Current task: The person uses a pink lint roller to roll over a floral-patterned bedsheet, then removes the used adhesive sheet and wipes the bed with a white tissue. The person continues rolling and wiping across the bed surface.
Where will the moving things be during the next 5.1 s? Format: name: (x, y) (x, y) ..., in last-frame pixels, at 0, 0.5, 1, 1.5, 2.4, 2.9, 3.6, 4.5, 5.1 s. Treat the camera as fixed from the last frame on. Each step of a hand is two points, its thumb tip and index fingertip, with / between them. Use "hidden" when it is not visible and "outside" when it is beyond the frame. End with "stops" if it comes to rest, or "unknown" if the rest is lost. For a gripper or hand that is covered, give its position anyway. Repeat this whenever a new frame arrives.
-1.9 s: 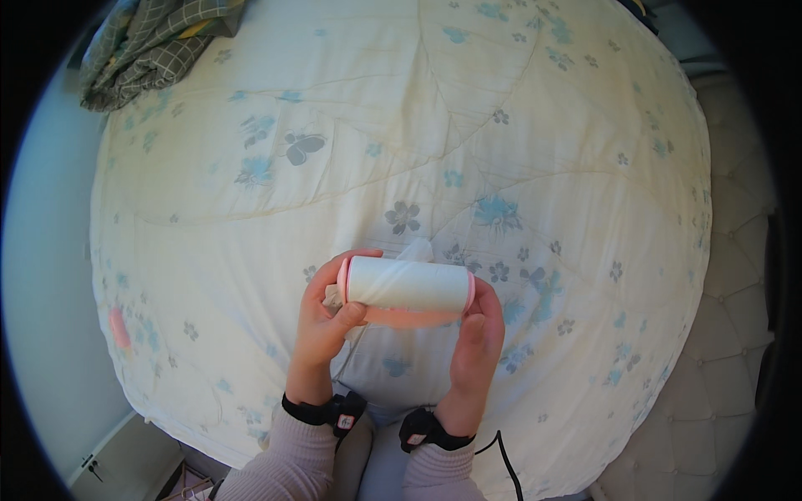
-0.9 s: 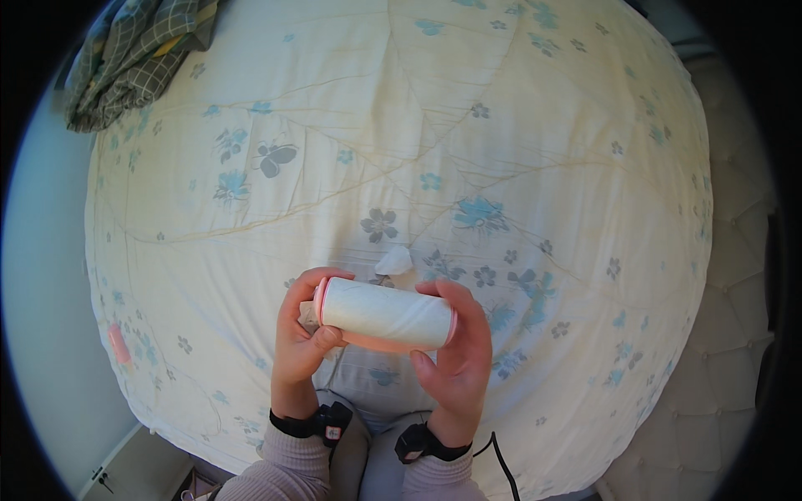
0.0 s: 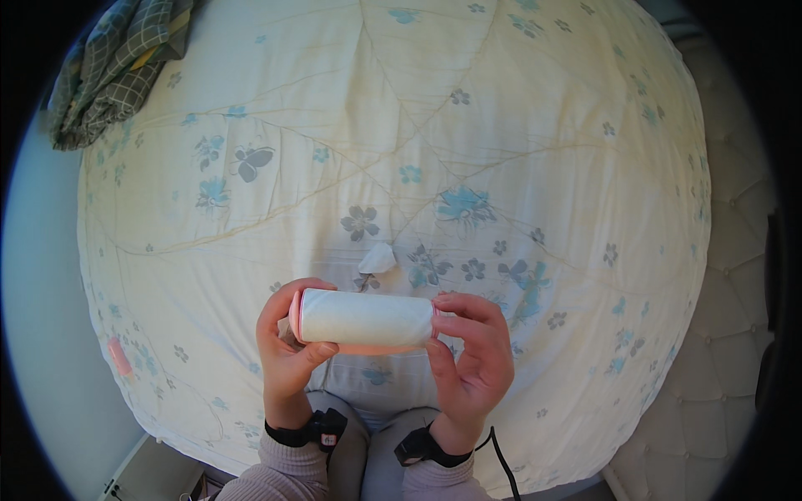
pink lint roller: (366, 321) (378, 323) (383, 321) (384, 323) (386, 332) (388, 334) (396, 296) (354, 429) outside
white adhesive sheet: hidden hidden hidden hidden hidden hidden (439, 316) (476, 311) (545, 383)
left hand: (337, 352)/(316, 280) (352, 354)/(319, 284) (361, 359)/(327, 286) (362, 361)/(331, 291) (362, 375)/(330, 300) (363, 376)/(334, 301) (363, 328)/(322, 261) (369, 304)/(351, 300) (430, 347)/(423, 335)
right hand: (421, 339)/(440, 318) (426, 333)/(443, 320) (429, 334)/(445, 320) (426, 337)/(445, 315) (428, 345)/(446, 326) (429, 351)/(446, 337) (459, 334)/(474, 329) (589, 338)/(582, 337) (564, 424)/(561, 420)

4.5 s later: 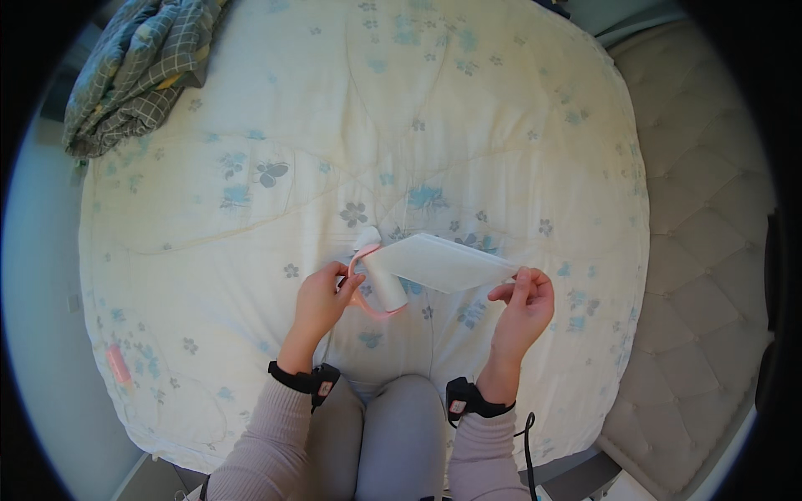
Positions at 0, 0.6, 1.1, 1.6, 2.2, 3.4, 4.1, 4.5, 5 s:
pink lint roller: (378, 281) (364, 272) stops
white adhesive sheet: (441, 263) (498, 294) (459, 333) (409, 313) (415, 300) (405, 293) stops
small crumpled paper wad: hidden hidden (412, 373) (377, 367) hidden (329, 315) hidden hidden hidden
left hand: (362, 276)/(347, 278) (411, 299)/(405, 301) (408, 319)/(416, 325) (369, 308)/(363, 315) (354, 300)/(359, 286) (351, 297)/(346, 305) (362, 308)/(357, 292) (369, 313)/(369, 293) (369, 307)/(363, 295)
right hand: (527, 269)/(523, 272) (522, 325)/(520, 327) (524, 345)/(514, 347) (453, 336)/(451, 322) (460, 311)/(466, 303) (451, 295)/(455, 286) (354, 310)/(363, 298) (366, 310)/(375, 297) (374, 308)/(374, 297)

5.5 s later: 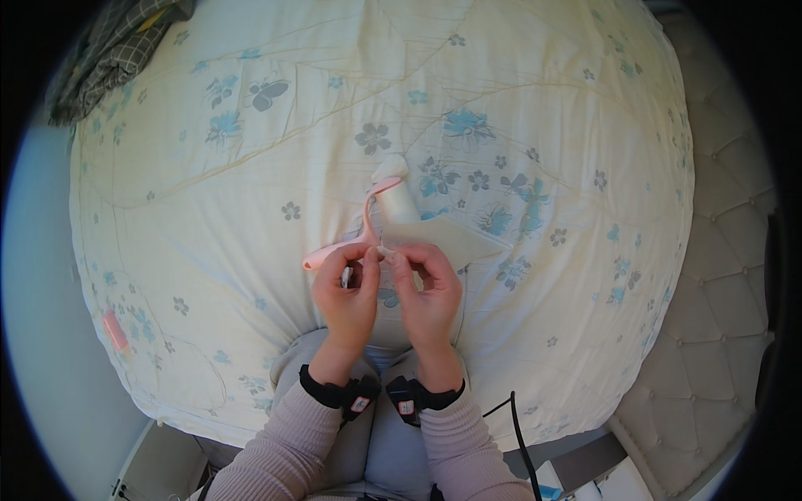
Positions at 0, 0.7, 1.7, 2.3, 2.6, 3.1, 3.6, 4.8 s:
white adhesive sheet: (445, 238) (414, 239) (414, 236) (405, 237) (395, 239) (405, 232) stops
white adhesive sheet: hidden (475, 245) (533, 264) (574, 277) (575, 280) (458, 313) (431, 268) (408, 315)
small crumpled paper wad: hidden (326, 258) (318, 254) (311, 252) (340, 274) (404, 322) hidden hidden
left hand: (372, 249)/(369, 249) (344, 234)/(345, 238) (335, 231)/(335, 236) (320, 229)/(324, 236) (293, 240)/(299, 234) (398, 321)/(427, 274) (420, 291)/(416, 288) (411, 290)/(427, 265)
right hand: (400, 255)/(403, 245) (523, 259)/(519, 260) (589, 293)/(590, 290) (619, 313)/(619, 310) (612, 324)/(612, 321) (476, 348)/(479, 340) (446, 307)/(453, 297) (426, 306)/(421, 280)

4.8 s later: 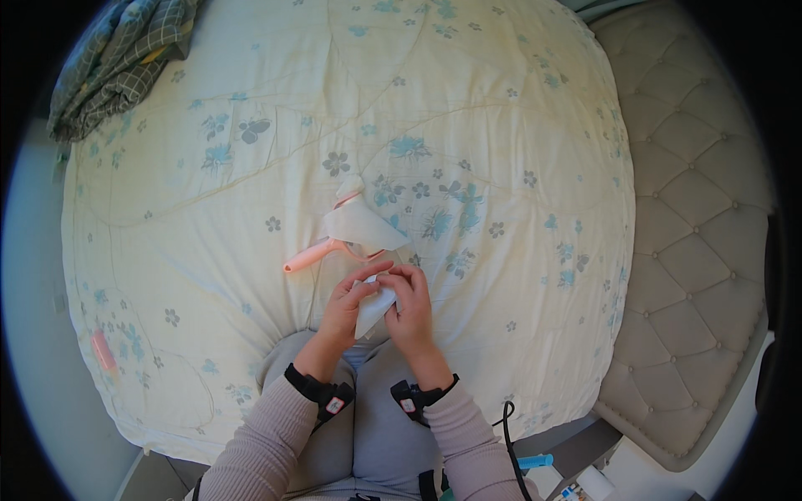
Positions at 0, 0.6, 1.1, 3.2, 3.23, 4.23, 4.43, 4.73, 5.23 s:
white adhesive sheet: (363, 227) (363, 227) (363, 227) (500, 134) (499, 133) (491, 151) (479, 154) (517, 105) (477, 161)
white adhesive sheet: (373, 304) (341, 303) (308, 303) hidden hidden hidden hidden hidden hidden
left hand: (374, 281)/(386, 261) (332, 263)/(340, 273) (290, 248)/(286, 267) (375, 106)/(371, 105) stops
right hand: (389, 297)/(382, 272) (356, 297)/(346, 279) (401, 260)/(400, 237) (470, 176)/(483, 136) (469, 175)/(482, 135) (460, 191)/(465, 150) (453, 194)/(455, 153) (487, 129)/(501, 100) (462, 186)/(469, 167)

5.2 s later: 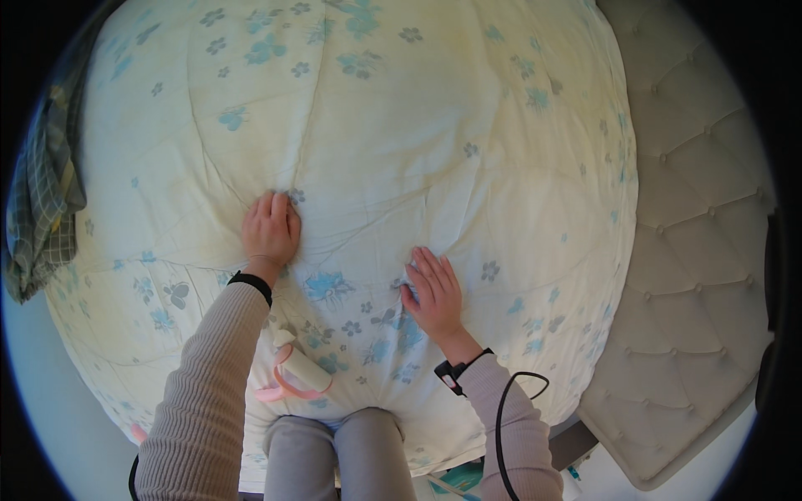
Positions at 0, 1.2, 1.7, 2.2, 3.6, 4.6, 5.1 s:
white adhesive sheet: (414, 286) (440, 280) (440, 257) (586, 214) (445, 230) (426, 255) (419, 253)
left hand: (289, 206)/(285, 204) (286, 206)/(282, 203) (287, 206)/(283, 203) (287, 206)/(282, 204) (291, 204)/(287, 198) (399, 60)/(394, 55) (397, 64)/(392, 58)
right hand: (407, 286)/(413, 265) (435, 283)/(441, 270) (437, 253)/(435, 234) (584, 241)/(576, 231) (425, 261)/(432, 210) (414, 283)/(413, 232) (413, 283)/(407, 250)

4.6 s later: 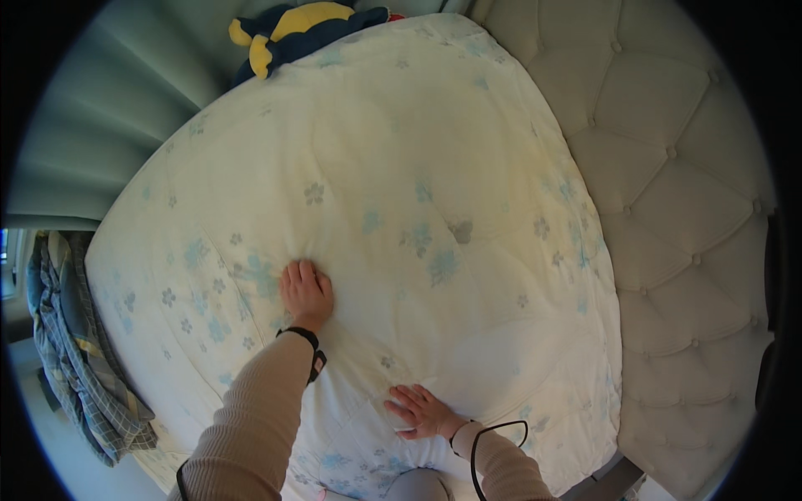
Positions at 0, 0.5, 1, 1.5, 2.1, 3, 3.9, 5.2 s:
white adhesive sheet: (403, 413) (395, 416) (391, 425) (545, 272) (484, 207) (408, 199) (435, 191) (468, 71)
right hand: (400, 434)/(387, 402) (397, 437)/(382, 420) (390, 435)/(377, 419) (572, 282)/(557, 260) (468, 218)/(467, 205) (398, 204)/(403, 198) (446, 189)/(436, 196) (467, 64)/(467, 65)

